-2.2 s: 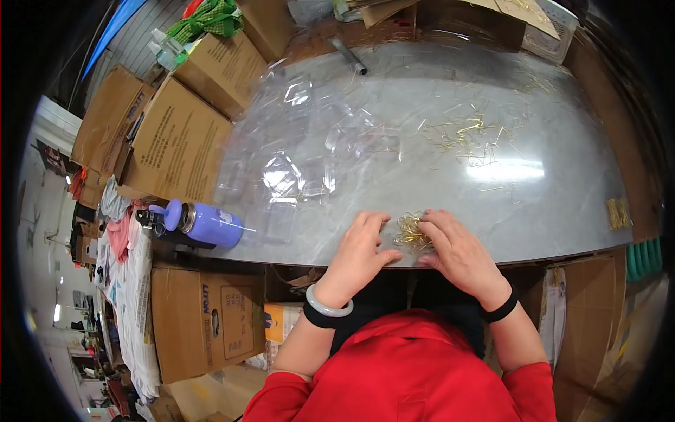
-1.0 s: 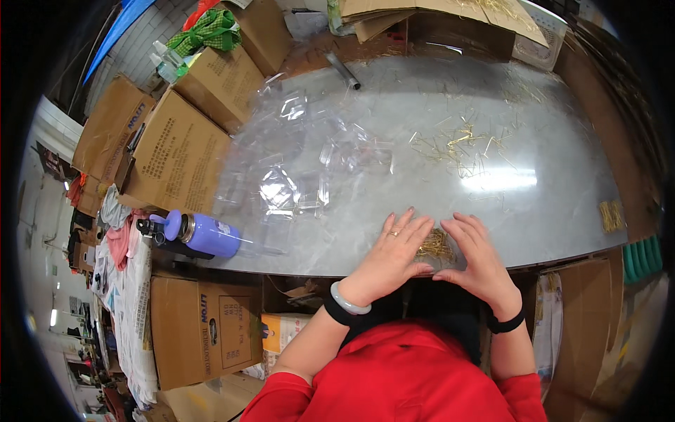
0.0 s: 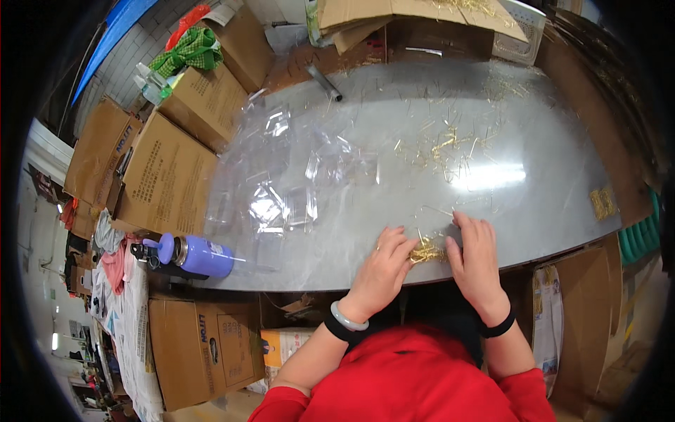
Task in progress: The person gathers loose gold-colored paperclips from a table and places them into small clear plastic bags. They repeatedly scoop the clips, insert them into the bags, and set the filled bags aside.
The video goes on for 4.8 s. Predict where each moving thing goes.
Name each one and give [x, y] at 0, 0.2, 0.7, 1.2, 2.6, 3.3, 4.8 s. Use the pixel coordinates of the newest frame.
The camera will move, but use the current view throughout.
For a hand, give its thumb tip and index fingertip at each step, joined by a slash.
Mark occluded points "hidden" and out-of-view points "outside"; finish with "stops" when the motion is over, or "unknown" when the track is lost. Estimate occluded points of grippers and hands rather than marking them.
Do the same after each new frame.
bunch of gold clips: [426, 251] [424, 250] [420, 253] [410, 253] [399, 253] [395, 251] [421, 236]
left hand: [411, 263]/[415, 241] [409, 267]/[413, 235] [411, 270]/[414, 229] [408, 271]/[400, 217] [398, 275]/[391, 212] [377, 265]/[374, 242] [368, 279]/[361, 249]
right hand: [451, 242]/[457, 213] [444, 235]/[452, 207] [433, 263]/[427, 231] [416, 261]/[417, 218] [415, 267]/[407, 242] [414, 267]/[405, 237] [381, 278]/[373, 275]

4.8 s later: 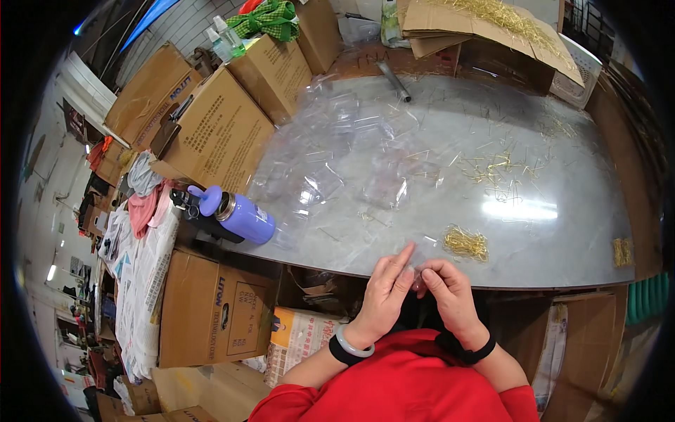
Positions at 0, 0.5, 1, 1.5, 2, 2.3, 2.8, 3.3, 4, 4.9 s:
bunch of gold clips: [465, 244] [465, 244] [465, 244] [465, 244] [459, 242] [455, 246] [451, 247] [424, 284] [430, 267] [441, 264]
small clear plastic box: [421, 264] [435, 280] [436, 284] [407, 255] [426, 225] [429, 252] [409, 315] [422, 302] [430, 271] [439, 267]
clear plastic lid: [423, 260] [437, 275] [442, 280] [552, 264] [568, 249] stops
left hand: [413, 273]/[410, 243] [438, 301]/[429, 269] [427, 300]/[425, 294] [390, 246]/[399, 255] [421, 230]/[428, 237] [412, 251]/[412, 260] [405, 313]/[404, 295] [416, 305]/[425, 285] [424, 285]/[420, 252] [433, 282]/[435, 242]
right hand: [423, 274]/[416, 271] [436, 298]/[431, 288] [432, 304]/[432, 295] [545, 269]/[549, 259] [471, 262]/[469, 235] [472, 263]/[465, 242] [469, 262]/[463, 241] [446, 301]/[437, 277] [447, 281]/[436, 262] [446, 280]/[439, 267]

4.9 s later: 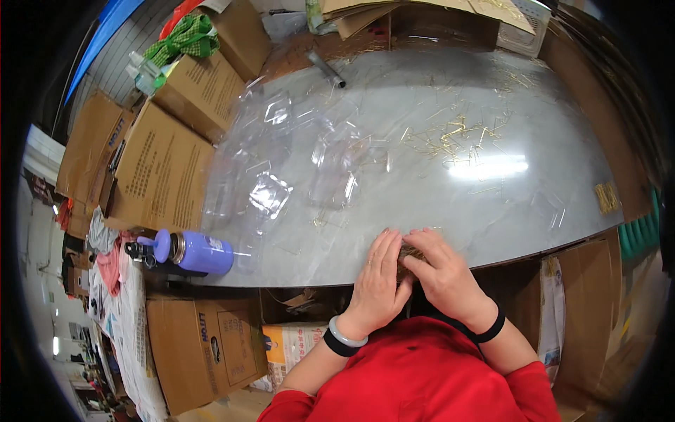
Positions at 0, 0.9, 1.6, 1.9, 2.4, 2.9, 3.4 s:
left hand: [407, 274]/[398, 233] [416, 272]/[410, 237] [413, 270]/[403, 239] [412, 266]/[406, 244] [412, 269]/[403, 242] [398, 283]/[382, 220] [383, 282]/[365, 215]
right hand: [419, 270]/[408, 259] [443, 250]/[440, 230] [430, 242]/[429, 224] [431, 254]/[425, 238] [427, 242]/[428, 217] [407, 284]/[407, 246] [403, 273]/[411, 232]

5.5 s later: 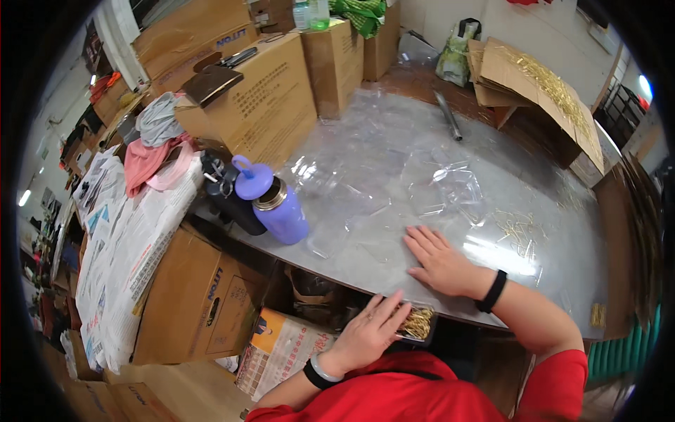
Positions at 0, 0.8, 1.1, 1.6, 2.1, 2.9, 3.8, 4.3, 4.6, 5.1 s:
bunch of gold clips: [416, 323] [389, 310] [413, 299] [422, 263] stops
small clear plastic box: [415, 324] [387, 311] [411, 298] [420, 263] stops
small bunch of loose gold clips: [518, 227] [518, 227] [518, 227] [516, 231] [492, 275] [489, 282] [486, 293] stops
left hand: [396, 337]/[407, 305] [373, 326]/[379, 293] [394, 315]/[401, 283] [403, 279]/[411, 248] [446, 312]/[456, 293] [472, 306]/[476, 279] [459, 301]/[476, 272] [464, 301]/[486, 279] [458, 299]/[472, 272] [461, 307]/[478, 272]
right hand: [407, 273]/[405, 237] [384, 259]/[395, 219] [453, 294]/[464, 253] [492, 254]/[512, 224] [490, 295]/[501, 265] [503, 249]/[503, 233] [492, 312]/[501, 292] [479, 305]/[496, 278] [481, 309]/[489, 286] [482, 307]/[498, 282]

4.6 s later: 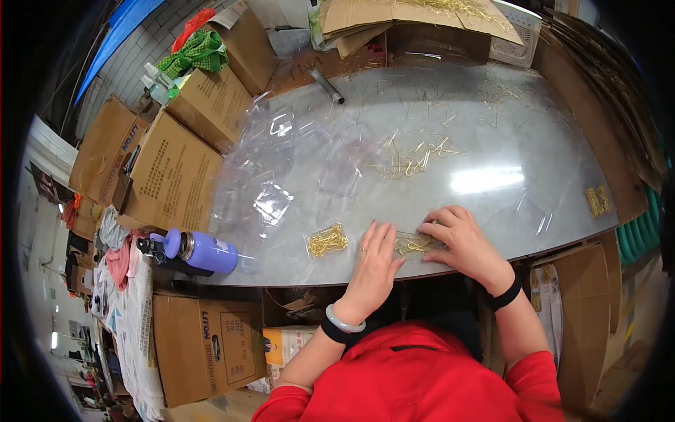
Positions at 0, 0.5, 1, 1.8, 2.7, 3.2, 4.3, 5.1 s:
small bunch of loose gold clips: [412, 244] [414, 246] [404, 254] [411, 252] [410, 250] [394, 259] [400, 257] [384, 265]
left hand: [397, 258]/[395, 225] [399, 265]/[395, 224] [395, 267]/[399, 226] [412, 260]/[415, 233] [408, 260]/[405, 234] [400, 269]/[397, 230] [398, 267]/[397, 241] [304, 248]/[305, 250]
right hand: [427, 257]/[423, 231] [429, 254]/[429, 223] [413, 262]/[399, 239] [424, 266]/[419, 226] [441, 254]/[432, 220] [417, 265]/[404, 244] [414, 271]/[411, 240] [418, 266]/[408, 252]

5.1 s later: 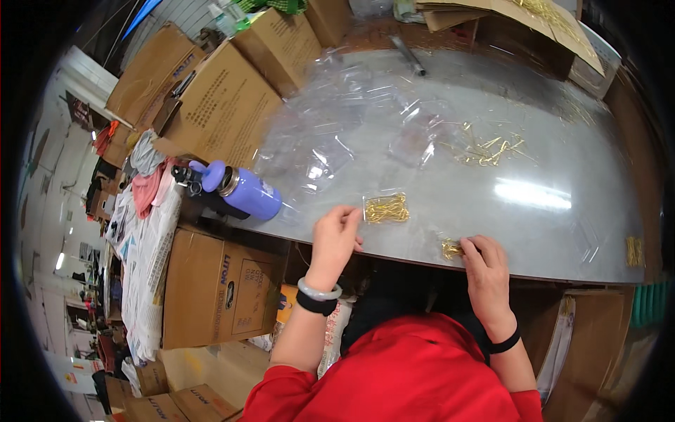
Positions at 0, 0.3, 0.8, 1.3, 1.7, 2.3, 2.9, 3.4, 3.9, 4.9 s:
bunch of gold clips: [386, 209] [389, 221] [426, 292] [424, 294] [431, 257] [447, 258] [447, 258] [447, 257] [451, 259] [453, 261]
small clear plastic box: [385, 209] [388, 221] [426, 290] [426, 289] [434, 254] [448, 258] [448, 257] [447, 256] [451, 258] [453, 262]
small bunch of loose gold clips: [451, 249] [451, 247] [434, 248] [422, 280] [432, 252] [448, 255] [449, 256] [449, 255] [452, 257] [454, 259]
left hand: [357, 211]/[356, 214] [366, 226]/[368, 230] [406, 286]/[407, 289] [405, 291]/[406, 287] [420, 263]/[414, 233] [437, 264]/[440, 232] [436, 265]/[442, 237] [438, 265]/[444, 238] unknown
right hand: [468, 259]/[464, 242] [470, 260]/[465, 242] [456, 262]/[448, 242] [444, 293]/[435, 276] [452, 260]/[449, 245] [474, 266]/[474, 242] [467, 273]/[472, 257] [457, 267]/[462, 260] [467, 258]/[467, 243] [469, 243]/[468, 234]

